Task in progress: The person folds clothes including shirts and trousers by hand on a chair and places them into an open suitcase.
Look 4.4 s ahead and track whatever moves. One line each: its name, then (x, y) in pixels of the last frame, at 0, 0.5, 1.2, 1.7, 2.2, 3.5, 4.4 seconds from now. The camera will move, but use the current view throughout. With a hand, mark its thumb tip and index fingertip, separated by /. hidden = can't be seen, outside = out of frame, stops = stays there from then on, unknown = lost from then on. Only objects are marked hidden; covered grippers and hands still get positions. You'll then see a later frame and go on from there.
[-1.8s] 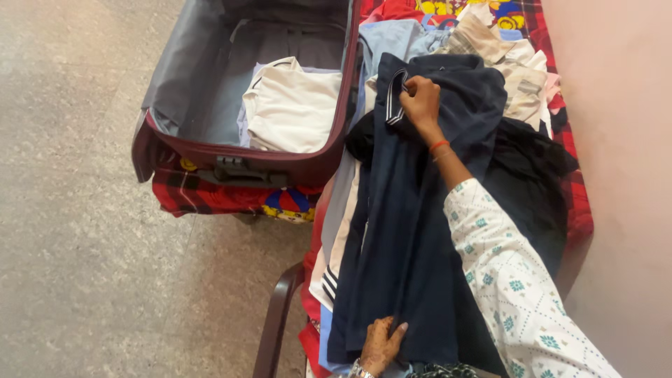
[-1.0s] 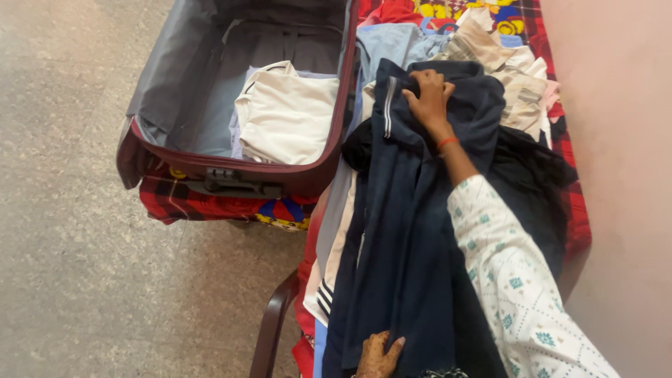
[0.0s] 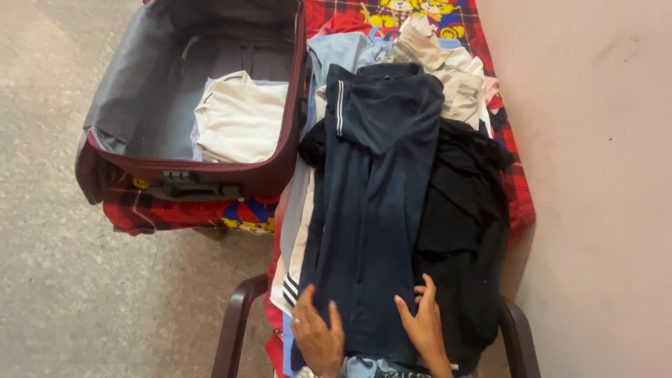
navy polo shirt with white-striped cuffs: (375, 210) (370, 215) (399, 238) (384, 196) (382, 186) (397, 226) (386, 213)
left hand: (331, 303)/(309, 288) (330, 308)/(317, 312) outside/(369, 373) (335, 241)/(346, 234) (365, 281)/(359, 241) (355, 238)/(346, 233) (349, 172)/(335, 170)
right hand: (398, 296)/(425, 274) (393, 304)/(396, 286) (480, 370)/(459, 317) (458, 236)/(446, 247) (383, 278)/(390, 241) (457, 243)/(473, 239) (423, 174)/(437, 174)

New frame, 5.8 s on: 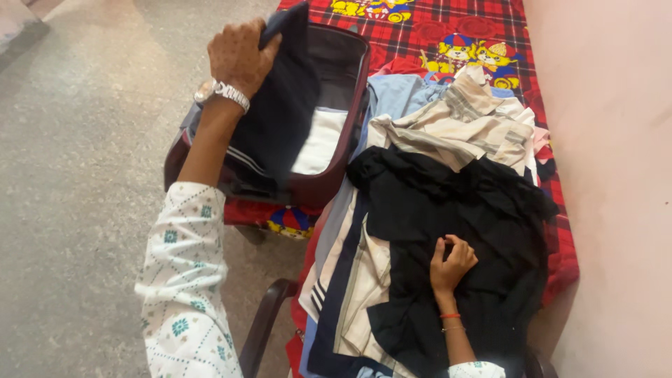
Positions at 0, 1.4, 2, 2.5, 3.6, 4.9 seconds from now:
navy polo shirt with white-striped cuffs: (273, 105) (298, 133) stops
black T-shirt: (452, 247) (452, 247) (452, 247) (440, 254) (427, 314) (437, 223)
left hand: (281, 34)/(265, 30) (314, 181)/(319, 139) (330, 132)/(325, 114) (412, 190)/(412, 163) (333, 159)/(306, 146) (351, 263)/(344, 262)
right hand: (439, 238)/(446, 237) (436, 239)/(439, 238) (441, 239)/(444, 238) (489, 190)/(513, 179) (580, 197)/(629, 186) (490, 290)/(526, 294)

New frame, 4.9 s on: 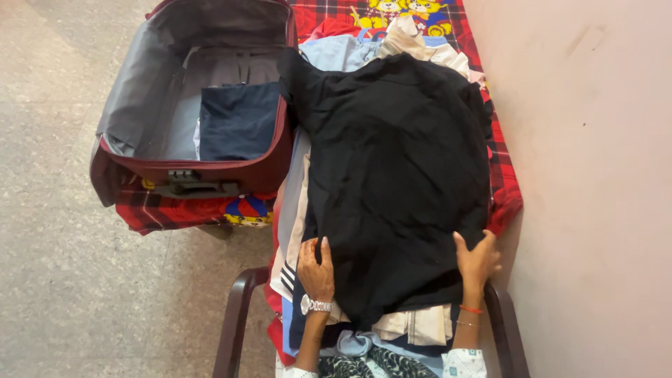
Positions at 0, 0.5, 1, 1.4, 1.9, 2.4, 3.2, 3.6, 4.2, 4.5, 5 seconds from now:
black T-shirt: (399, 184) (395, 174) (391, 191) (398, 192) (403, 180) (415, 187) (407, 177) (384, 172) (389, 176) (397, 171) (391, 171)
left hand: (323, 238)/(317, 238) (306, 235)/(303, 223) (294, 279)/(291, 256) (321, 295)/(305, 271) (376, 304)/(366, 266) (415, 294)/(409, 269) (381, 281)/(367, 271) (362, 295)/(362, 287) (351, 323)/(341, 311) (345, 326)/(337, 324) (395, 261)/(389, 261)
right hand: (456, 235)/(488, 232) (506, 231)/(518, 228) (500, 236)/(510, 232) (294, 109)/(311, 87) (312, 60)/(314, 60) (463, 85)/(466, 81) (390, 38)/(390, 46) (328, 59)/(328, 61) (400, 64)/(399, 58) (444, 65)/(443, 56) (469, 200)/(470, 207)

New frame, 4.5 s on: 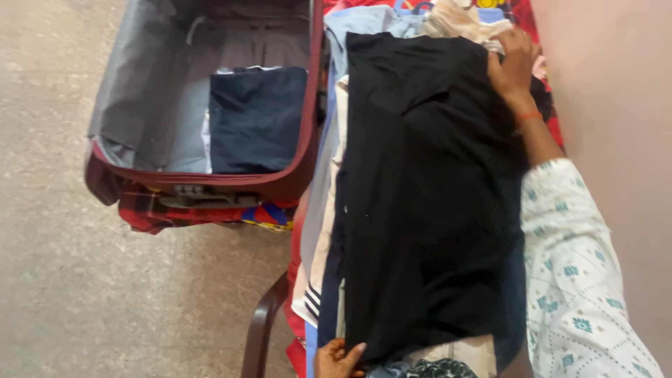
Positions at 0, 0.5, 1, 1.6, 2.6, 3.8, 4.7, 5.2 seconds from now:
black T-shirt: (430, 189) (426, 195) (429, 188) (424, 186) (404, 192) (403, 183) (404, 212) (411, 204)
left hand: (362, 346)/(353, 341) (427, 302)/(419, 301) (491, 310)/(478, 268) (503, 361)/(507, 346) (412, 363)/(396, 339) (368, 302)/(348, 298) (361, 368)/(340, 321) (363, 323)/(364, 298)
right hand: (493, 54)/(494, 43) (509, 221)/(508, 227) (548, 187)/(527, 178) (542, 120)/(535, 116) (356, 112)/(366, 83) (422, 302)/(443, 296) outside/(449, 329) (490, 325)/(471, 290)

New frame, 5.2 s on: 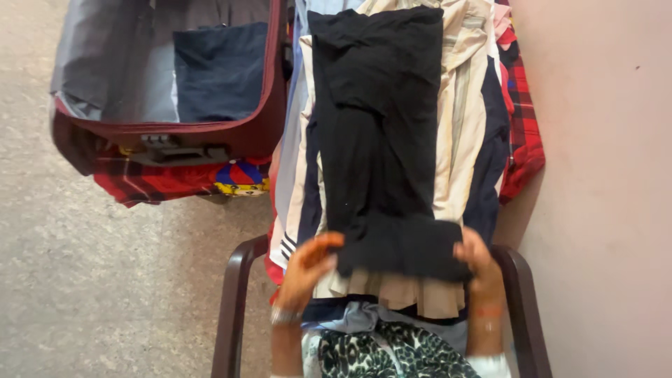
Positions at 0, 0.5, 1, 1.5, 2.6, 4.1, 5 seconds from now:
black T-shirt: (380, 147) (377, 100) (376, 103) (389, 141) (386, 149) (386, 146) (379, 150)
left hand: (336, 262)/(337, 241) (362, 142)/(312, 104) (353, 194)/(357, 174) (329, 230)/(343, 217) (345, 107)/(333, 109) (385, 126)/(387, 110) (348, 144)/(331, 121)
right hand: (457, 255)/(442, 229) (424, 120)/(419, 104) (422, 191)/(417, 176) (462, 234)/(457, 226) (431, 105)/(448, 99) (364, 148)/(376, 120) (406, 143)/(429, 118)

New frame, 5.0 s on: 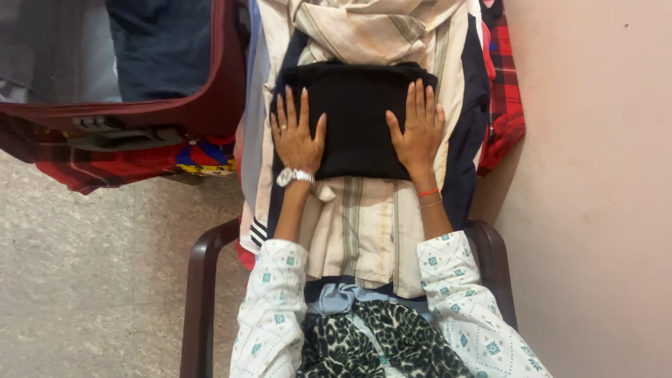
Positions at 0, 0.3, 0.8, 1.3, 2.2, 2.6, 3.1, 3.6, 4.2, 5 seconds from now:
black T-shirt: (359, 121) (360, 122) (364, 123) (367, 124) (374, 125) (356, 128) (364, 110) (367, 125) (362, 127) (360, 121)
left hand: (325, 115)/(305, 89) (306, 134)/(296, 113) (300, 134)/(293, 115) (354, 201)/(356, 191) (324, 169)/(324, 156) (317, 174)/(336, 158) (312, 172)/(329, 158) (324, 162)/(325, 165) (315, 162)/(325, 167) (348, 189)/(323, 154)
right hand: (388, 112)/(414, 83) (389, 113)/(414, 85) (340, 179)/(348, 142) (355, 173)/(353, 145) (356, 188)/(354, 160) (371, 169)/(372, 140) (432, 120)/(416, 102) (365, 198)/(366, 191) (359, 134)/(377, 102) (424, 65)/(438, 52)

